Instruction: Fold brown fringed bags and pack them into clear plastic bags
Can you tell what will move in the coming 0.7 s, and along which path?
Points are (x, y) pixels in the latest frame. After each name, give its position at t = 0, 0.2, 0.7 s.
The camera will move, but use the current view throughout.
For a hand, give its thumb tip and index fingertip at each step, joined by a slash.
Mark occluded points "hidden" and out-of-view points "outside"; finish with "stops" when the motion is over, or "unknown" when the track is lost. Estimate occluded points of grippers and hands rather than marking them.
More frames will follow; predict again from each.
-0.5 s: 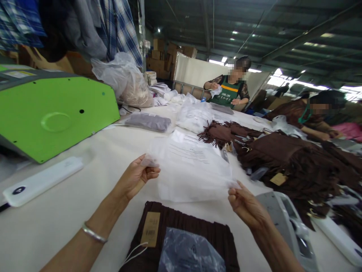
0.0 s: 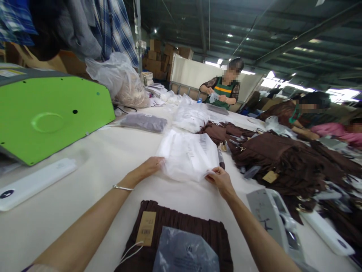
clear plastic bag: (188, 157) (186, 157) (183, 167)
left hand: (168, 161)/(165, 166) (156, 160)/(156, 163) (153, 179)/(144, 183)
right hand: (207, 172)/(214, 172) (212, 176)/(219, 175) (216, 189)/(224, 191)

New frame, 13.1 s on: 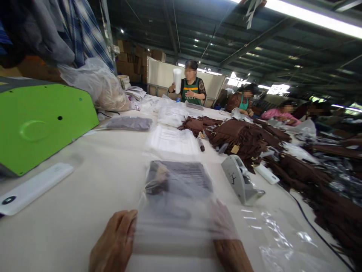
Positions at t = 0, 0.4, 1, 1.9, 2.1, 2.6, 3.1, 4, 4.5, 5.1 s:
clear plastic bag: (176, 204) (182, 213) (182, 208) (183, 212) (185, 210) (186, 200) (184, 196) (186, 204) (188, 203) (189, 203)
folded brown fringed bag: (178, 185) (184, 190) (184, 189) (183, 191) (183, 191) (183, 191) (183, 192) (186, 198) stops
left hand: (131, 225)/(139, 214) (124, 244)/(127, 244) (121, 250)/(124, 253) (107, 270)/(132, 247) (130, 244)/(145, 238) (140, 235)/(142, 222) (147, 221)/(146, 215) (138, 209)/(141, 201) (151, 207)/(153, 200) (150, 213)/(145, 214)

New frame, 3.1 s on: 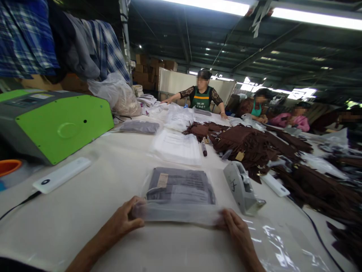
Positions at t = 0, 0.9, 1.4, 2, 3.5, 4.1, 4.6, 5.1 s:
clear plastic bag: (179, 196) (180, 203) (183, 203) (183, 202) (176, 198) stops
folded brown fringed bag: (179, 192) (181, 198) (184, 199) (184, 198) (177, 193) stops
left hand: (144, 213)/(144, 209) (137, 201)/(141, 195) (148, 201)/(151, 196) (147, 206)/(143, 206) (177, 226)/(186, 206) (177, 224)/(184, 208) (177, 224)/(184, 207) (181, 228)/(187, 206)
right hand: (223, 210)/(220, 217) (217, 205)/(217, 211) (218, 207)/(217, 212) (217, 206)/(217, 212) (220, 210)/(222, 216) (255, 188)/(253, 194) (268, 205)/(270, 214) (219, 215)/(219, 217)

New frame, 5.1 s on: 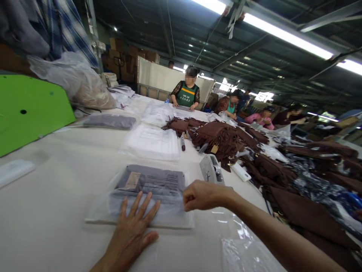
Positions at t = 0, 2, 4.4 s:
clear plastic bag: (147, 196) (153, 201) (86, 134)
folded brown fringed bag: (149, 190) (155, 193) (86, 133)
left hand: (154, 226)/(160, 203) (155, 237)/(160, 204) (52, 119)/(42, 125)

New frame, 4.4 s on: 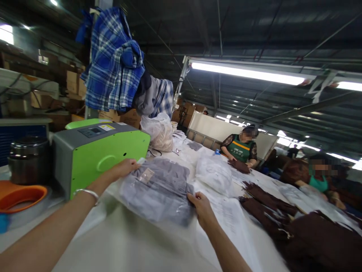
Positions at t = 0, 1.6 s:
clear plastic bag: (158, 190) (169, 167)
folded brown fringed bag: (159, 189) (171, 167)
left hand: (142, 166)/(134, 170) (162, 172)/(169, 168)
right hand: (188, 195)/(194, 201) (186, 177)/(188, 177)

